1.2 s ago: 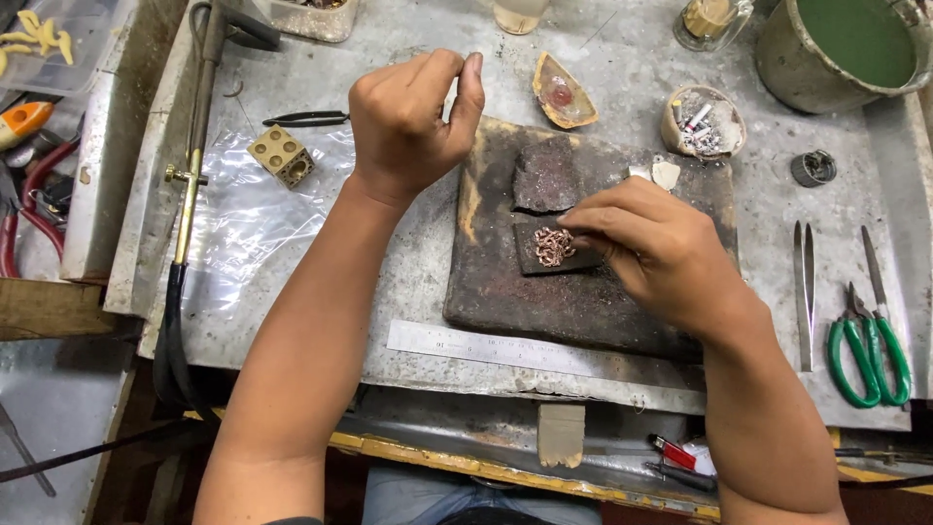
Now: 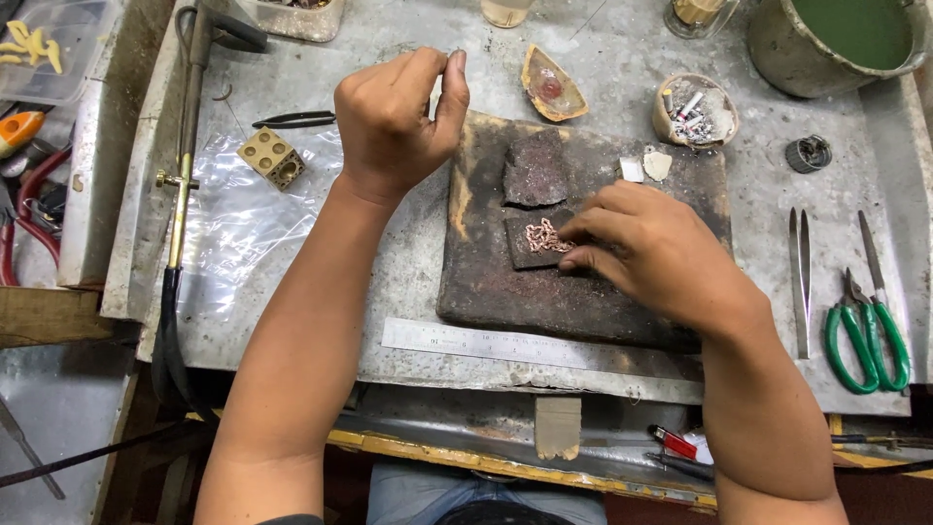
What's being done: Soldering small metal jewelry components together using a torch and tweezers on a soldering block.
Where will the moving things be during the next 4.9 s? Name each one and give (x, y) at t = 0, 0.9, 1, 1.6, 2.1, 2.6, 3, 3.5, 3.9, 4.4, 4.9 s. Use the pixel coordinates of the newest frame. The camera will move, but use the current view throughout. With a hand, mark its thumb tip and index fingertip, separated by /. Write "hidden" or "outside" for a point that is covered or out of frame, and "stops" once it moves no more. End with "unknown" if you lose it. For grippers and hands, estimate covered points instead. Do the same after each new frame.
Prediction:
copper-colored jewelry chain: (547, 236) (550, 237) (550, 237) (550, 237) (550, 237) (550, 237) (557, 241) (552, 237) (565, 241) (593, 221) (606, 201)
left hand: (455, 53)/(440, 90) (451, 55)/(438, 93) (452, 53)/(438, 94) (452, 59)/(438, 96) (507, 106)/(500, 128) (558, 251)/(568, 222) (560, 244)/(563, 233) (563, 205)/(560, 212) (593, 205)/(591, 210) (594, 222)/(600, 221) (595, 208)/(593, 202)
right hand: (564, 263)/(566, 236) (677, 173)/(665, 220) (691, 152)/(673, 202) outside/(864, 128) outside/(886, 109) outside/(878, 118) outside/(875, 117) outside/(859, 119) (586, 240)/(587, 223) (621, 200)/(621, 196) (667, 180)/(670, 176)

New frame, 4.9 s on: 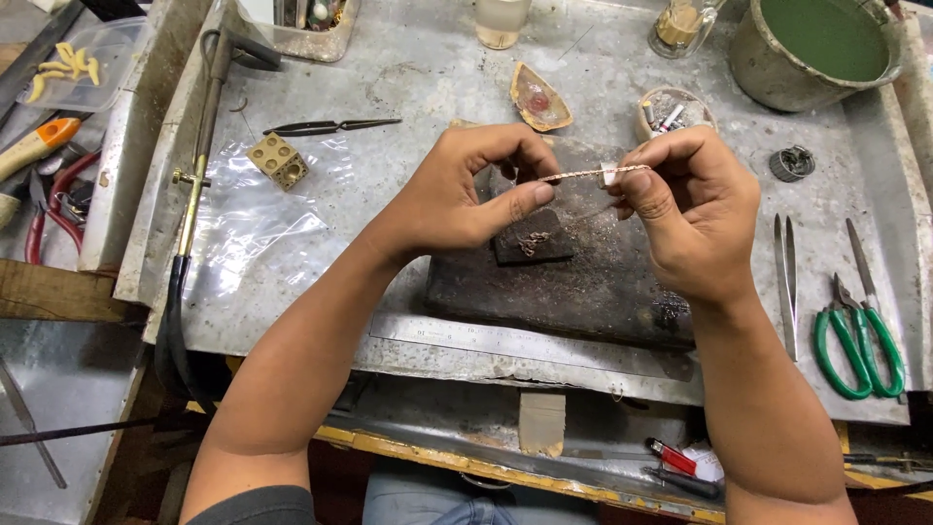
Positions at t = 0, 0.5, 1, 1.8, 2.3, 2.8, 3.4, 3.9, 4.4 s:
copper-colored jewelry chain: (571, 187) (563, 206) (532, 236) (530, 239) (528, 240) (528, 240) (520, 242) (525, 246) (535, 234)
left hand: (558, 190)/(557, 186) (558, 185)/(556, 180) (551, 180)/(548, 188) (457, 60)/(450, 99) (442, 52)/(438, 93) (432, 47)/(431, 87) stops
right hand: (628, 168)/(633, 167) (601, 185)/(609, 174) (567, 210)/(564, 200) (561, 223)/(536, 218) (578, 190)/(572, 196) (537, 262)/(522, 218) (534, 269)/(521, 238) (536, 262)/(538, 244) (547, 232)/(551, 215)

